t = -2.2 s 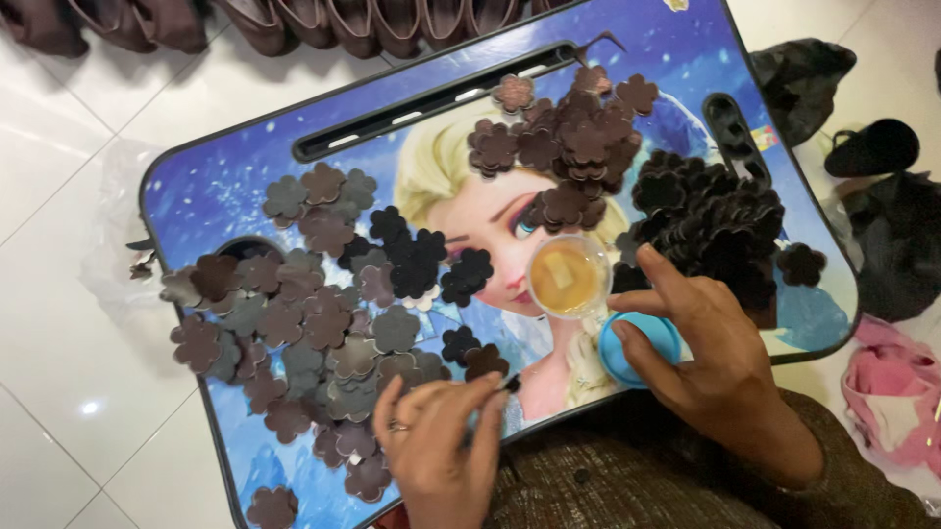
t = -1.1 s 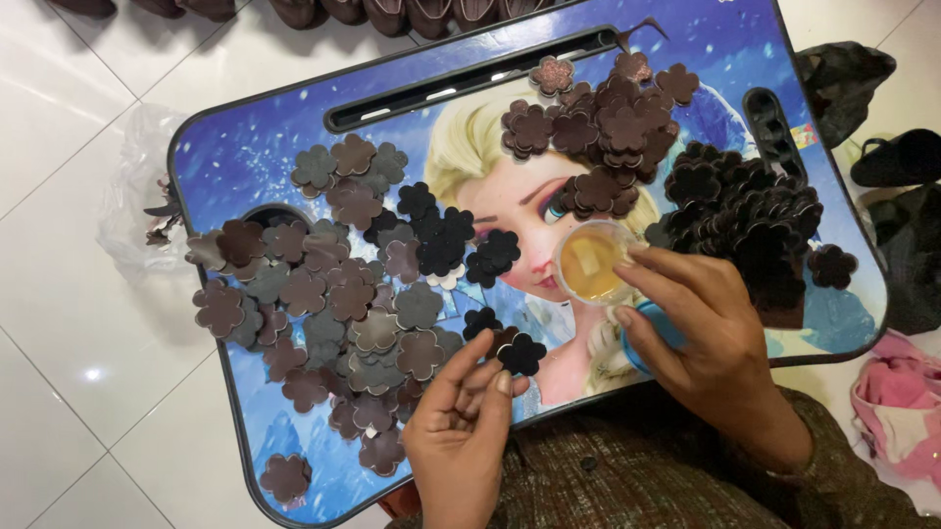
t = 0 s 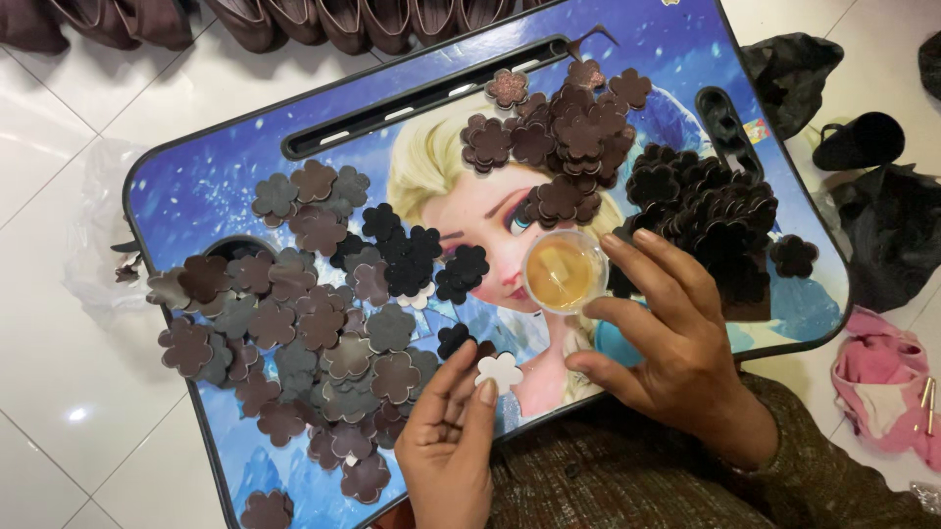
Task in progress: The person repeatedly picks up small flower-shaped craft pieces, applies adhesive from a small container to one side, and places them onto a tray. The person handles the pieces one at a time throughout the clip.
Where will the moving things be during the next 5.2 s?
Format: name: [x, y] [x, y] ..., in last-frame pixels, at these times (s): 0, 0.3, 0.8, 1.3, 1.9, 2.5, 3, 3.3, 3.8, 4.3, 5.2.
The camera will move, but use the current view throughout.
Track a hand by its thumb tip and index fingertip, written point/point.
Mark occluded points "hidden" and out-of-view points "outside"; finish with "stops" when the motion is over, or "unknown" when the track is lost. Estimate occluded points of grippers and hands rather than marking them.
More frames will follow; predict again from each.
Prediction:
small black flower cutout with white back: [498, 373] [509, 373] [524, 373] [519, 382] [540, 395] [685, 309] [632, 342] [603, 357] [580, 386] [558, 471] [553, 409]
brown leather flower cutout: hidden hidden hidden hidden hidden hidden hidden hidden [450, 386] [506, 397] [511, 398]
brown leather flower cutout: hidden hidden hidden hidden hidden hidden hidden hidden [456, 380] [510, 397] [525, 350]
left hand: [488, 390]/[468, 348] [492, 391]/[462, 340] [501, 395]/[472, 341] [495, 392]/[454, 337] [509, 394]/[468, 333] [356, 450]/[258, 457] [410, 377]/[376, 362] [411, 387]/[405, 380] [421, 398]/[411, 386] [475, 397]/[468, 388] [473, 399]/[486, 356]
right hand: [565, 360]/[594, 308] [574, 414]/[562, 366] [565, 398]/[529, 379] [582, 386]/[554, 370] [568, 395]/[568, 378] [711, 320]/[823, 256] [657, 343]/[739, 272] [633, 358]/[693, 288] [608, 387]/[653, 312] [578, 456]/[553, 336] [585, 408]/[584, 296]

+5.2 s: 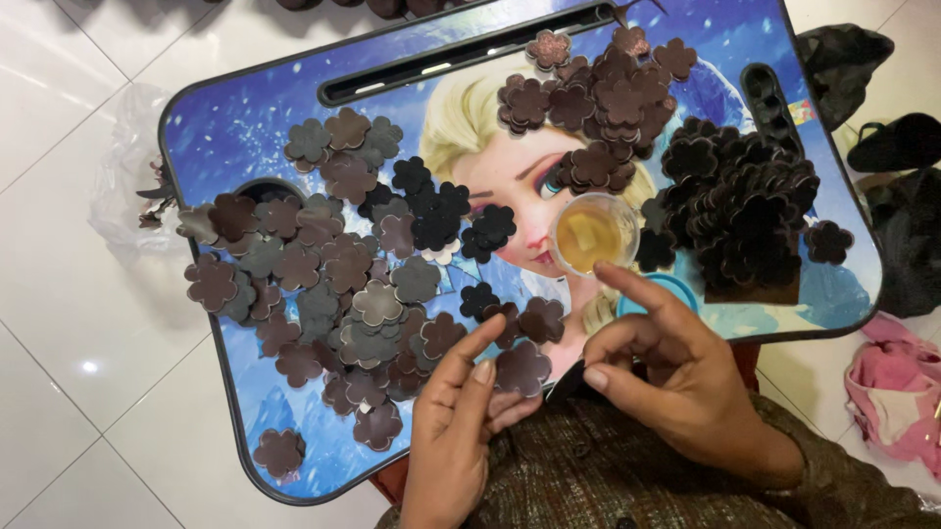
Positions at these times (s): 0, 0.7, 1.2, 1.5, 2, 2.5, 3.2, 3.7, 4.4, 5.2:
small black flower cutout with white back: [565, 381] [562, 393] [562, 405] [559, 407] [552, 400] [552, 390] [558, 363] [557, 362] [551, 373] [541, 371]
brown leather flower cutout: [522, 369] [550, 388] [556, 403] [554, 407] [551, 398] [550, 389] [557, 362] [556, 360] [548, 371] [540, 370]
left hand: [485, 365]/[500, 327] [497, 368]/[514, 323] [521, 377]/[520, 324] [530, 379]/[519, 323] [545, 409]/[495, 318] [543, 398]/[494, 312] [546, 381]/[465, 301] [545, 381]/[462, 304] [538, 375]/[482, 307] [535, 374]/[481, 309]
right hand: [597, 382]/[605, 272] [586, 390]/[567, 256] [590, 407]/[548, 263] [586, 406]/[548, 264] [718, 311]/[935, 171] [580, 407]/[606, 262] [581, 368]/[605, 244] [576, 366]/[596, 247] [583, 365]/[605, 249] [567, 381]/[592, 260]

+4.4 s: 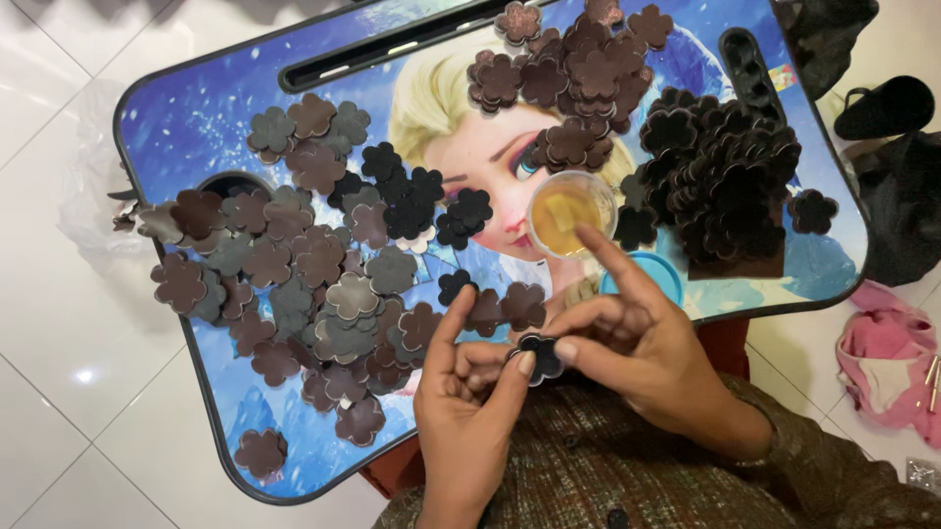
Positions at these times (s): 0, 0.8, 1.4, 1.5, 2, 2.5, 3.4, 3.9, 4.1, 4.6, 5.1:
small black flower cutout with white back: [456, 287] [456, 287] [456, 287] [456, 287] [456, 287] [456, 287] [456, 287] [456, 287] [460, 286] [476, 303] [482, 320]
left hand: [525, 360]/[466, 295] [523, 359]/[466, 297] [522, 360]/[463, 297] [523, 362]/[462, 296] [521, 361]/[464, 298] [501, 363]/[439, 303] [431, 341]/[416, 315] [450, 305]/[434, 277] [456, 298]/[440, 278] [462, 331]/[450, 317] [471, 334]/[443, 301]
right hand: [569, 348]/[588, 230] [554, 365]/[576, 241] [549, 363]/[570, 242] [552, 363]/[572, 240] [549, 368]/[570, 243] [547, 370]/[572, 246] [653, 230]/[725, 145] [584, 286]/[590, 229] [575, 287]/[585, 223] [534, 290]/[556, 220] [562, 323]/[589, 252]

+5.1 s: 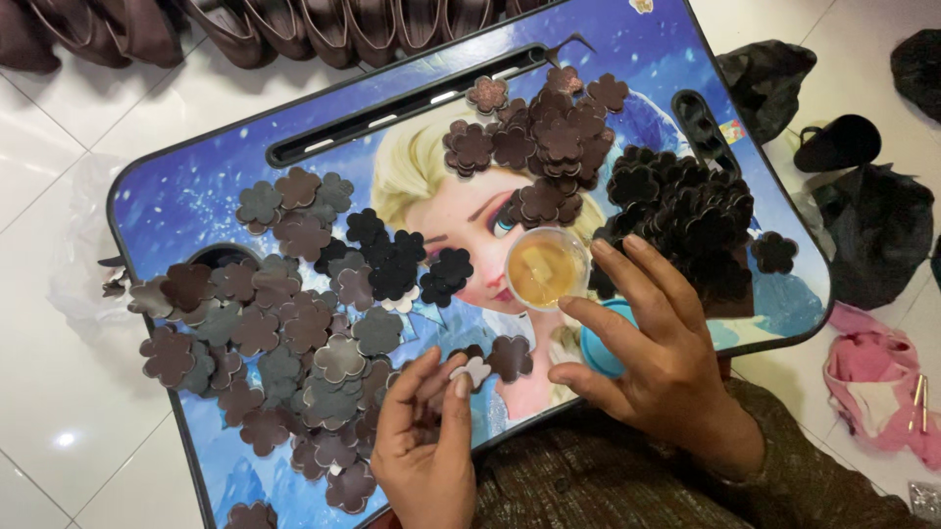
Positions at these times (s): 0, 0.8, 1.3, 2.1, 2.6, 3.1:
small black flower cutout with white back: [470, 373] [507, 372] [514, 377] [514, 381] [541, 410] [556, 387]
left hand: [463, 384]/[433, 352] [488, 393]/[456, 346] [497, 400]/[462, 348] [492, 396]/[456, 342] [518, 401]/[496, 347] [456, 369]/[434, 340]
right hand: [550, 371]/[570, 300] [562, 422]/[542, 383] [565, 392]/[528, 370] [591, 409]/[580, 392] [578, 404]/[591, 340] [589, 381]/[610, 311]

